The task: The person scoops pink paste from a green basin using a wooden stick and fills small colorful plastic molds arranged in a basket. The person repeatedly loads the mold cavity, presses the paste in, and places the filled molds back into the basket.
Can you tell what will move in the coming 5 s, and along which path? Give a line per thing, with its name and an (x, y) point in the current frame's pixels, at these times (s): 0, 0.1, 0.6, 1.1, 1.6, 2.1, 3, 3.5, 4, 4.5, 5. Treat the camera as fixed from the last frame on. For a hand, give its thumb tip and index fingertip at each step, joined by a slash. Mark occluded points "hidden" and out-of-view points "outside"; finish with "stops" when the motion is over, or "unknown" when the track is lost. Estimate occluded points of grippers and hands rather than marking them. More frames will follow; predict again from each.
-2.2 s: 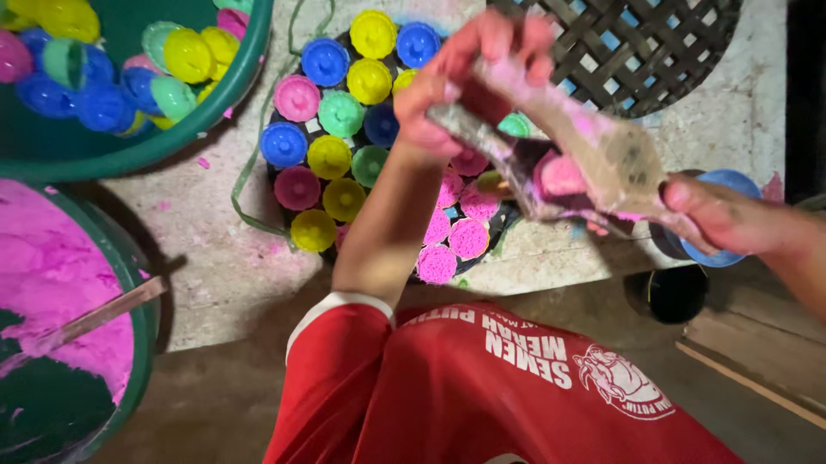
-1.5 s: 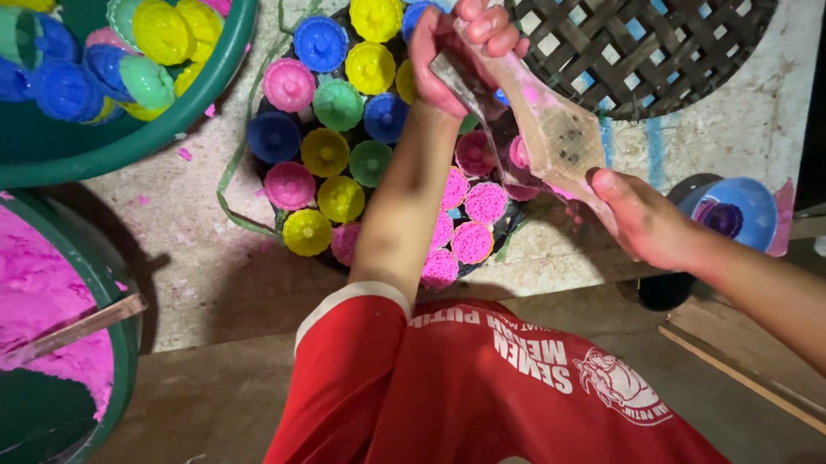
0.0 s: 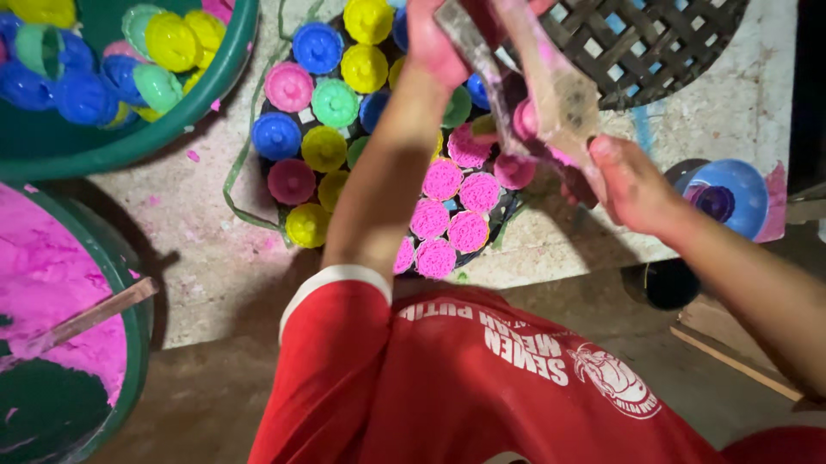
hinged wooden dough press: (545, 113) (545, 118) (586, 88) (525, 87) (508, 81) (503, 73) (506, 59) (567, 34) (478, 89) (457, 92) (465, 88)
right hand: (601, 142)/(565, 169) (601, 148)/(562, 166) (635, 132)/(575, 132) (578, 98)/(570, 159) (550, 100)/(554, 127) (546, 90)/(548, 114) (555, 76)/(555, 106) (599, 69)/(581, 97) (524, 89)/(514, 130) (493, 94)/(513, 122) (505, 95)/(516, 109)

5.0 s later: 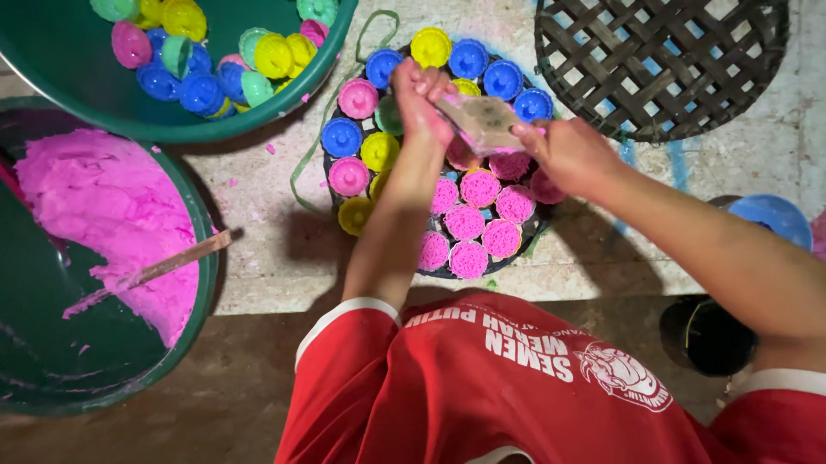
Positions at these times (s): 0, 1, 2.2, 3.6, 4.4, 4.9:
hinged wooden dough press: (484, 124) (585, 145) outside outside outside outside
flat wooden stick: (150, 273) (150, 273) (150, 273) (218, 263) (170, 334) (123, 354)
left hand: (407, 56)/(412, 78) (447, 179)/(458, 137) outside/(505, 463) outside outside outside
right hand: (516, 129)/(527, 144) (613, 190)/(569, 198) outside (81, 383)/(35, 359) outside/(72, 435) outside

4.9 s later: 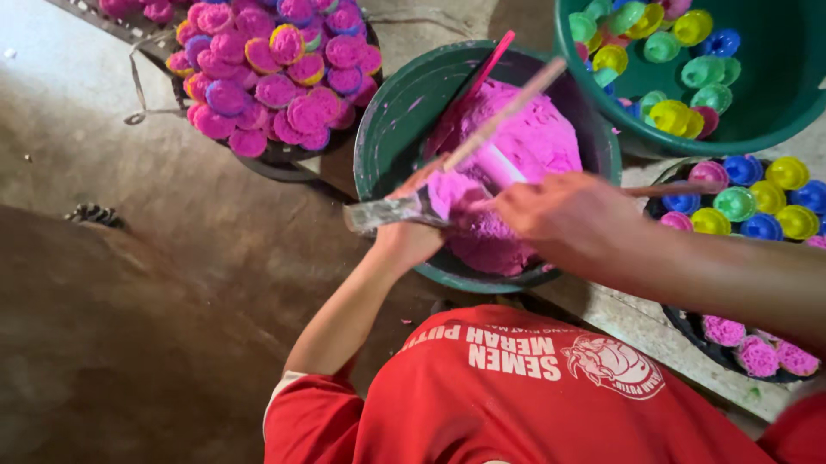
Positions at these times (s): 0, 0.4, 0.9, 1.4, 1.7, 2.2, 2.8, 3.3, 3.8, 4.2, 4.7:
hinged wooden dough press: (445, 188) (443, 178) (453, 171) (453, 177) (406, 157) (432, 180) (390, 138) (425, 127) (447, 145) (436, 181) (447, 186)
flat wooden stick: (607, 193) (583, 185) (599, 195) (599, 182) (577, 169) (633, 193) (554, 161) (522, 160) (563, 177) (649, 211) (607, 207)
left hand: (460, 210)/(453, 159) (452, 197)/(444, 142) (456, 188)/(444, 130) (468, 202)/(474, 163) (425, 156)/(427, 140) (451, 197)/(449, 167) (426, 140)/(394, 100) (442, 134)/(425, 98) (429, 133)/(417, 84) (461, 201)/(454, 159) (457, 211)/(458, 153)
right hand: (535, 218)/(517, 202) (505, 208)/(498, 191) (514, 201)/(510, 186) (519, 199)/(512, 184) (617, 204)/(595, 173) (561, 213)/(547, 192) (570, 183)/(545, 149) (525, 189)/(519, 155) (547, 185)/(521, 167) (561, 221)/(548, 195) (529, 221)/(518, 202)

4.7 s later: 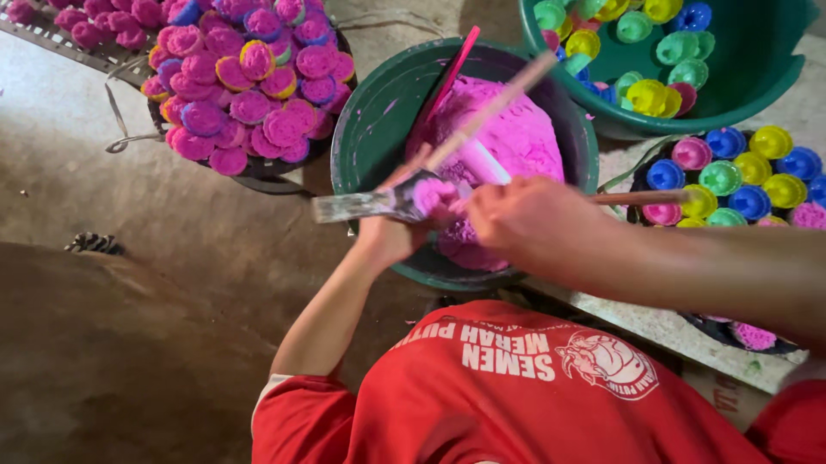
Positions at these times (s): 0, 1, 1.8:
hinged wooden dough press: (426, 191) (329, 112) outside
flat wooden stick: (583, 200) (494, 226) (752, 207)
left hand: (439, 215)/(432, 157) (369, 125)/(317, 95) outside
right hand: (507, 220)/(495, 201) (497, 240)/(476, 201) outside

